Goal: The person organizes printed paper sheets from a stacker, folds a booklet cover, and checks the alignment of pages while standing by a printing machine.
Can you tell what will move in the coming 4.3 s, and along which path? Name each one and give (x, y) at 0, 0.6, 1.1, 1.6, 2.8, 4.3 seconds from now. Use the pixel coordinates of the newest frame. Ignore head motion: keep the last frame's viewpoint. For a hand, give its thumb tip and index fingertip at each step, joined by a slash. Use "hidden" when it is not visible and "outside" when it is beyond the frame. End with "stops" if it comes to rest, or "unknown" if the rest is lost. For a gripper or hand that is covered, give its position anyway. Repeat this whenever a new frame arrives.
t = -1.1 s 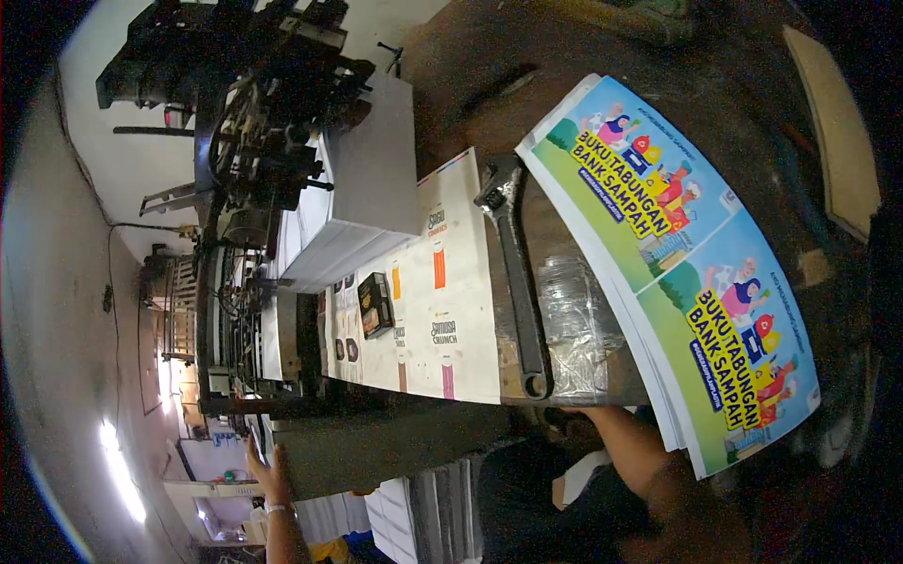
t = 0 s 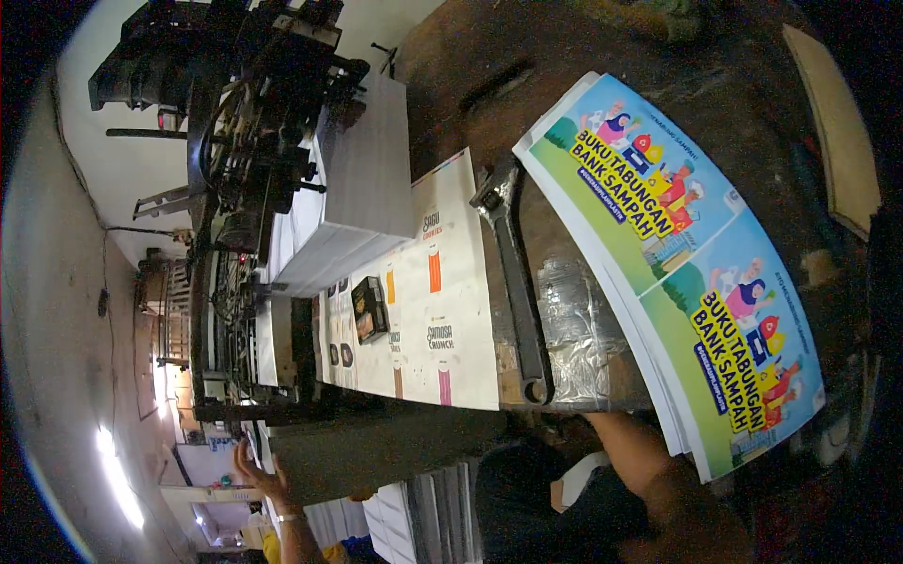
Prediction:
left hand: (271, 451)/(241, 443) (339, 391)/(304, 368) (183, 445)/(173, 441) (250, 417)/(240, 411) (179, 481)/(164, 466) (388, 120)/(333, 133)
right hand: (552, 392)/(556, 369) (557, 394)/(560, 370) (581, 431)/(580, 415) (315, 491)/(315, 476) (369, 538)/(369, 520) outside

